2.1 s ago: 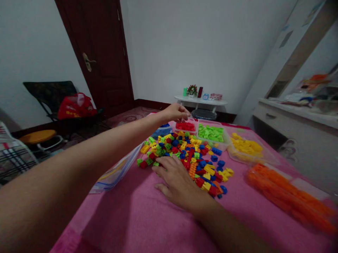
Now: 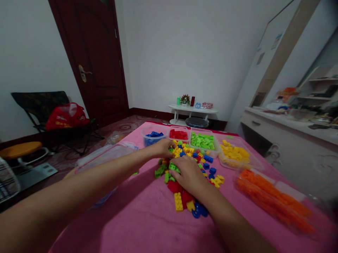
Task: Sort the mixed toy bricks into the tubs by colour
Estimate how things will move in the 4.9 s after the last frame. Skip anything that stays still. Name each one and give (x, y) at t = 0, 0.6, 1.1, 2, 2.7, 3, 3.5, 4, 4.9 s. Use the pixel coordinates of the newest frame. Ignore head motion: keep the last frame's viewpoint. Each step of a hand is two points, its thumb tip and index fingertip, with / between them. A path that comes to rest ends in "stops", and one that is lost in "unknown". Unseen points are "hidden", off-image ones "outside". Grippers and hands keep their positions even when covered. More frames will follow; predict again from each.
handful of green bricks: hidden hidden hidden (191, 150) (189, 141) (188, 148) (188, 148) (189, 149) (199, 131)
left hand: (172, 156)/(175, 150) (175, 149)/(176, 148) (180, 167)/(180, 156) (190, 147)/(182, 158) (185, 143)/(183, 146) (184, 149)/(182, 150) (159, 175)/(163, 170) (186, 145)/(183, 141) (184, 147)/(187, 145)
right hand: (171, 171)/(171, 166) (192, 151)/(200, 159) (191, 151)/(199, 157) (184, 153)/(185, 154) (187, 142)/(189, 137) (183, 150)/(181, 145) (184, 152)/(183, 150) (181, 149)/(182, 139) (194, 132)/(198, 126)

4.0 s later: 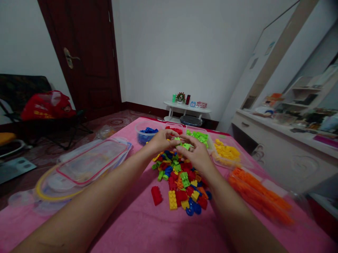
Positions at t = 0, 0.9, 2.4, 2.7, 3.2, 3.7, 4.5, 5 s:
handful of green bricks: (186, 146) (196, 129) hidden hidden hidden hidden hidden hidden
handful of yellow bricks: hidden hidden (187, 155) (184, 155) (208, 142) hidden hidden hidden
left hand: (184, 142)/(180, 138) (181, 144)/(183, 142) (184, 146)/(184, 148) (175, 148)/(178, 149) (175, 143)/(178, 143) (184, 147)/(184, 142) (151, 141)/(149, 140) (160, 153)/(161, 152)
right hand: (178, 146)/(179, 136) (191, 130)/(195, 124) (187, 158)/(182, 153) (179, 157)/(181, 153) (199, 141)/(203, 140) (215, 129)/(218, 124) (186, 151)/(187, 150) (177, 157)/(177, 154)

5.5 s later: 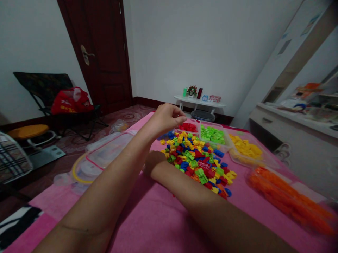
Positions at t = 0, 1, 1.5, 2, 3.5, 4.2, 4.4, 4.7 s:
handful of green bricks: hidden hidden (204, 141) (218, 141) (209, 143) (211, 144) (214, 143) (211, 145)
left hand: (186, 120)/(186, 120) (196, 142)/(196, 138) (207, 145)/(212, 140) (183, 136)/(184, 135) (187, 155)/(195, 147) (183, 130)/(184, 124) (192, 157)/(195, 152) (190, 159)/(196, 158)
right hand: (143, 164)/(142, 160) (205, 142)/(205, 139) (206, 137)/(203, 141) (220, 134)/(216, 137) (206, 140)/(205, 142) (211, 137)/(208, 140) (215, 136)/(212, 138) (211, 138)/(210, 141)

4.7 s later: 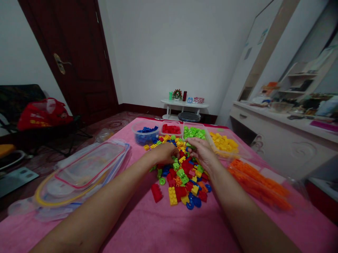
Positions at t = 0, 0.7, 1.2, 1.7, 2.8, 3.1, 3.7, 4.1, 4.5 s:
handful of green bricks: (189, 145) (186, 144) (188, 145) (195, 125) hidden hidden hidden hidden hidden
handful of yellow bricks: hidden hidden hidden hidden hidden (170, 146) (175, 140) (183, 139) (221, 142)
left hand: (172, 161)/(178, 159) (183, 142)/(183, 137) (186, 144)/(187, 137) (170, 141)/(173, 136) (172, 151)/(172, 149) (174, 141)/(173, 143) (177, 131)/(175, 135) (181, 131)/(179, 137) (185, 135)/(182, 139)
right hand: (187, 139)/(187, 141) (187, 137)/(185, 139) (187, 137)/(186, 138) (193, 119)/(193, 121) (204, 166)/(195, 152) (179, 154)/(176, 146) (173, 143)/(174, 133) (182, 140)/(183, 136) (218, 132)/(232, 120)

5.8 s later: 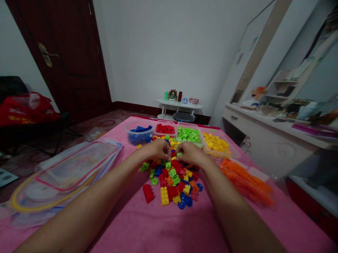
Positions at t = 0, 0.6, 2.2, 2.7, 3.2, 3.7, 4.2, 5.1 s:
left hand: (170, 160)/(170, 159) (172, 153)/(171, 154) (170, 153)/(172, 150) (170, 153)/(172, 150) (169, 152)/(172, 149) (164, 151)/(169, 147) (165, 155)/(169, 155) (177, 136)/(178, 134)
right hand: (178, 157)/(178, 154) (183, 151)/(181, 148) (191, 135)/(191, 136) (192, 143)/(191, 142) (205, 130)/(204, 128) (175, 144)/(173, 143) (173, 158)/(176, 160) (180, 132)/(172, 135)

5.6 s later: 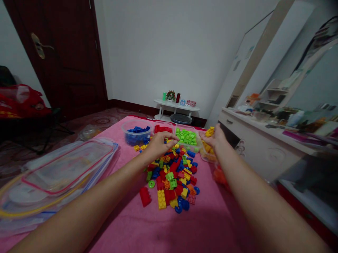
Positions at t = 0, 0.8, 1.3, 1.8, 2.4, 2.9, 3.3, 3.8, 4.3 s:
handful of red bricks: hidden hidden hidden (169, 149) (164, 125) hidden hidden hidden hidden
red brick: hidden hidden (181, 147) (174, 139) hidden hidden hidden hidden hidden
left hand: (176, 142)/(179, 141) (168, 168)/(171, 169) (178, 179)/(185, 179) (171, 141)/(174, 141) (167, 119)/(168, 122) (169, 136)/(170, 136) (146, 167)/(148, 160) (152, 161)/(155, 162) (171, 142)/(174, 136)
right hand: (213, 118)/(201, 127) (181, 163)/(176, 160) (184, 152)/(183, 151) (176, 143)/(175, 142) (188, 133)/(186, 134) (174, 153)/(171, 148) (171, 156)/(168, 154) (171, 157)/(165, 155) (197, 162)/(193, 159)

